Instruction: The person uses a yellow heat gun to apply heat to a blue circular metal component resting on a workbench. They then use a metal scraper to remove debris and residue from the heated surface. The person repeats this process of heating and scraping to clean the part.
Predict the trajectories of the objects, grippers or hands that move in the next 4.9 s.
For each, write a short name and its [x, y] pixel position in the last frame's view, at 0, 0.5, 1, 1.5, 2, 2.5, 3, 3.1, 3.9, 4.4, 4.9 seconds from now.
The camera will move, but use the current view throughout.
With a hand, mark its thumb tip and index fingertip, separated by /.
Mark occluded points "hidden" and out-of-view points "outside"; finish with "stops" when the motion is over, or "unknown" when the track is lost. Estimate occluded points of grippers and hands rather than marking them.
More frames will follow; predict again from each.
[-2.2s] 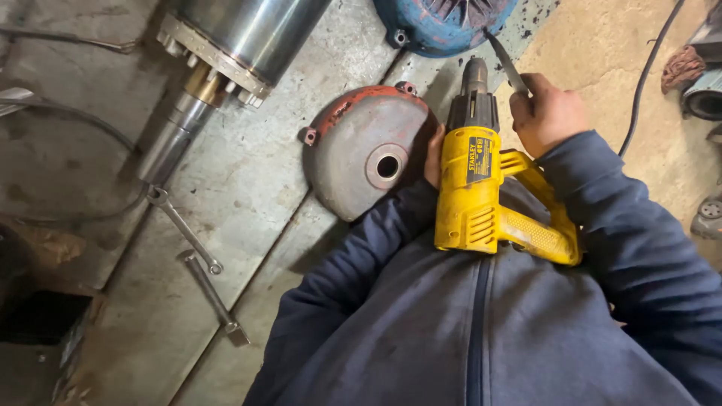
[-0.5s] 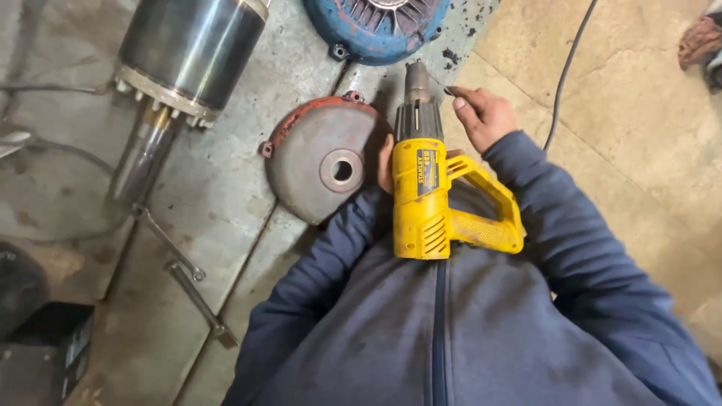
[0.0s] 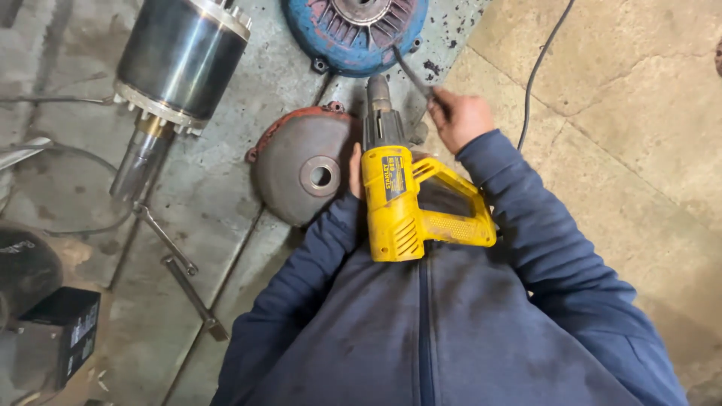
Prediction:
yellow heat gun: [393, 194] [393, 192] [390, 192] [389, 191] [389, 189] [387, 190] [384, 182] [376, 188] [449, 189] [433, 157] [432, 171]
scraping knife with dark handle: [423, 87] [412, 90] [419, 78] [412, 86] [414, 75] [436, 43] outside outside outside outside [463, 60]
blue ribbed motor end cover: [359, 9] [359, 9] [359, 9] [359, 9] [359, 9] [359, 9] [359, 9] outside outside outside outside
left hand: [354, 142]/[400, 151] [359, 138]/[405, 150] [358, 131]/[413, 150] [357, 134]/[410, 151] [353, 135]/[407, 152] [350, 137]/[402, 148] [330, 141]/[398, 140] [317, 148]/[387, 136] [379, 182]/[423, 143] [367, 124]/[430, 98] [394, 123]/[446, 130]
right hand: [430, 105]/[433, 93] [422, 108]/[422, 93] [429, 98]/[431, 81] [425, 108]/[421, 86] [423, 85]/[422, 78] [441, 57]/[449, 64] [434, 18]/[454, 9] outside outside [495, 7]/outside [480, 84]/[479, 56]

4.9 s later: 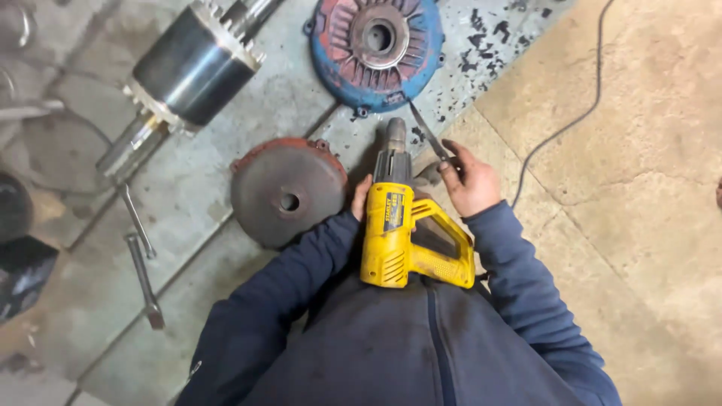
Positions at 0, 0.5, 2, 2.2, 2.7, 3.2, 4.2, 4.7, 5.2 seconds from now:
yellow heat gun: [389, 226] [369, 220] stops
scraping knife with dark handle: [432, 139] [422, 139] [417, 122] [411, 121] [417, 120] [414, 120] [415, 121] [406, 125] [415, 120]
left hand: [366, 173]/[412, 192] [353, 162]/[403, 190] [351, 154]/[396, 182] [351, 156]/[397, 183] [350, 156]/[394, 184] [350, 156]/[396, 185] [347, 157]/[393, 187] [348, 156]/[393, 183] [352, 158]/[397, 191]
right hand: [442, 164]/[447, 139] [431, 161]/[432, 142] [423, 153]/[422, 128] [421, 158]/[417, 130] [428, 146]/[425, 121] [424, 145]/[421, 126] [424, 140]/[423, 121] [419, 147]/[418, 126] [423, 147]/[418, 122]

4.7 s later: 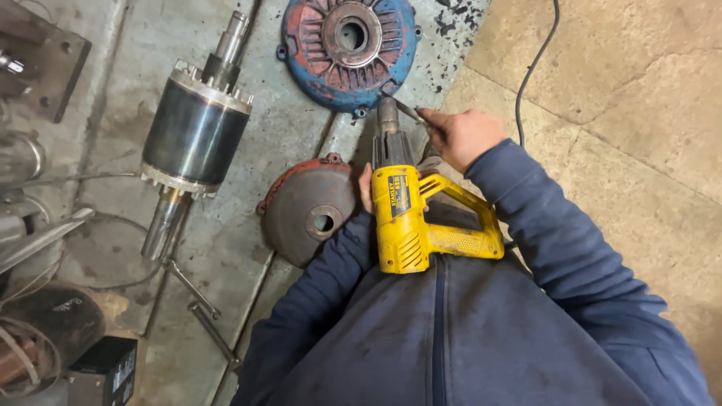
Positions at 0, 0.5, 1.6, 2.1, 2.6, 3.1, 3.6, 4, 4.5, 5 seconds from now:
yellow heat gun: [400, 211] [402, 213] [434, 201] [486, 180] [492, 167] [489, 172] [492, 172] [492, 173] [493, 175] [490, 183]
scraping knife with dark handle: [412, 113] [419, 104] [448, 85] [433, 55] [433, 70] [414, 61] [432, 64] [430, 50] [444, 42] [446, 58]
left hand: [364, 162]/[416, 171] [368, 162]/[422, 177] [386, 173]/[439, 164] [431, 162]/[480, 142] [434, 158]/[475, 130] [433, 159]/[474, 132] [434, 160]/[475, 134] [436, 165]/[475, 137] [435, 167]/[474, 139] [433, 177]/[471, 150]
right hand: [433, 128]/[424, 109] [436, 127]/[422, 105] [472, 91]/[459, 84] [450, 53]/[447, 31] [441, 60]/[444, 38] [427, 67]/[426, 42] [444, 63]/[439, 42] [440, 45]/[447, 27] [436, 32]/[440, 32] [447, 33]/[449, 37]

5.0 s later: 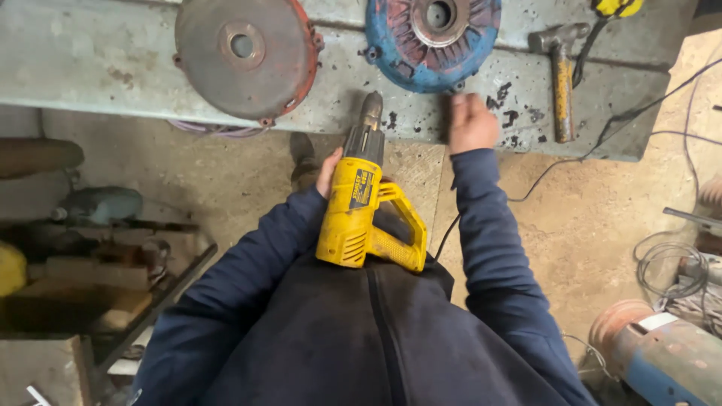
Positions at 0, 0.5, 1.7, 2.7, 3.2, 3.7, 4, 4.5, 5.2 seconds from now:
yellow heat gun: [352, 204] [342, 200] [307, 149] [293, 142] [299, 146] [295, 143] [297, 146] [297, 142] [297, 139]
scraping knife with dark handle: [448, 108] [410, 87] [399, 77] [416, 56] [412, 61] [408, 62] [410, 59] [407, 55] [403, 66]
left hand: [338, 147]/[376, 174] [332, 138]/[370, 163] [315, 90]/[339, 121] [318, 77]/[342, 127] [325, 84]/[345, 128] [320, 80]/[343, 127] [323, 84]/[344, 127] [324, 79]/[344, 128] [322, 74]/[346, 124]
right hand: [470, 95]/[466, 104] [407, 101]/[418, 109] [396, 94]/[406, 107] [424, 63]/[438, 78] [415, 67]/[430, 82] [409, 68]/[424, 82] [408, 67]/[423, 79] [410, 62]/[424, 74] [408, 71]/[424, 87]

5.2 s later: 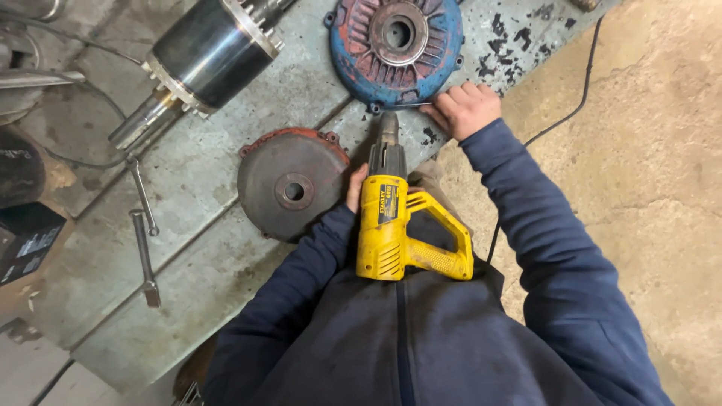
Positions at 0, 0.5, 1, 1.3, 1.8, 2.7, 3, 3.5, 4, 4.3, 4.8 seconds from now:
scraping knife with dark handle: [416, 105] [419, 93] [421, 105] [419, 106] [419, 104] [419, 105] [419, 113] [417, 117] [420, 111] [423, 113] [479, 139]
left hand: [361, 161]/[407, 176] [360, 159]/[406, 178] [363, 161]/[399, 175] [362, 159]/[400, 175] [363, 159]/[396, 171] [365, 159]/[401, 175] [363, 160]/[396, 166] [365, 164]/[392, 167] [364, 161]/[401, 181] [362, 159]/[399, 173] [365, 161]/[407, 181]
right hand: [423, 104]/[447, 104] [425, 96]/[446, 99] [426, 111]/[445, 112] [424, 106]/[443, 106] [425, 105]/[444, 104] [423, 108]/[443, 109] [422, 112]/[443, 112] [421, 118]/[440, 117] [424, 118]/[444, 116] [437, 116]/[449, 113] [477, 169]/[479, 152]

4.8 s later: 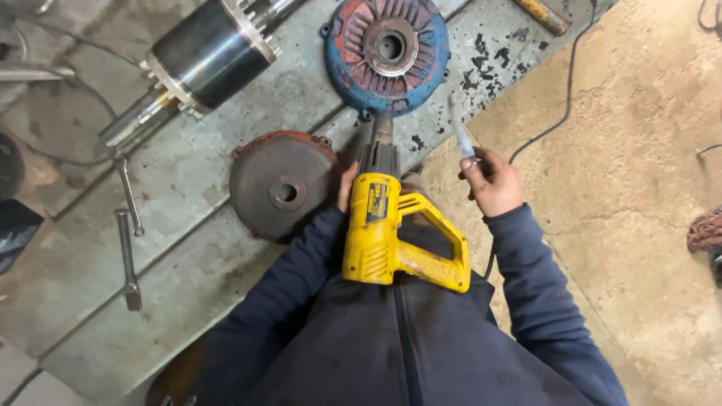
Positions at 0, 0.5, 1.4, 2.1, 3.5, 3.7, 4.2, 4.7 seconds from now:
yellow heat gun: [373, 220] [368, 223] [353, 199] [345, 201] [332, 195] [332, 195] [334, 198] [333, 201]
scraping knife with dark handle: [464, 141] [437, 130] [410, 142] [414, 129] [405, 109] [407, 109] [405, 103] [401, 108]
left hand: [355, 161]/[395, 182] [352, 157]/[386, 175] [353, 139]/[397, 167] [342, 135]/[392, 169] [334, 128]/[380, 156] [331, 128]/[383, 161] [332, 129]/[383, 161] [334, 133]/[380, 166]
right hand: [462, 169]/[463, 154] [453, 143]/[449, 124] [420, 165]/[419, 155] [422, 153]/[431, 140] [411, 131]/[415, 124] [416, 126]/[422, 119] [408, 124]/[414, 119] [402, 129]/[409, 122]

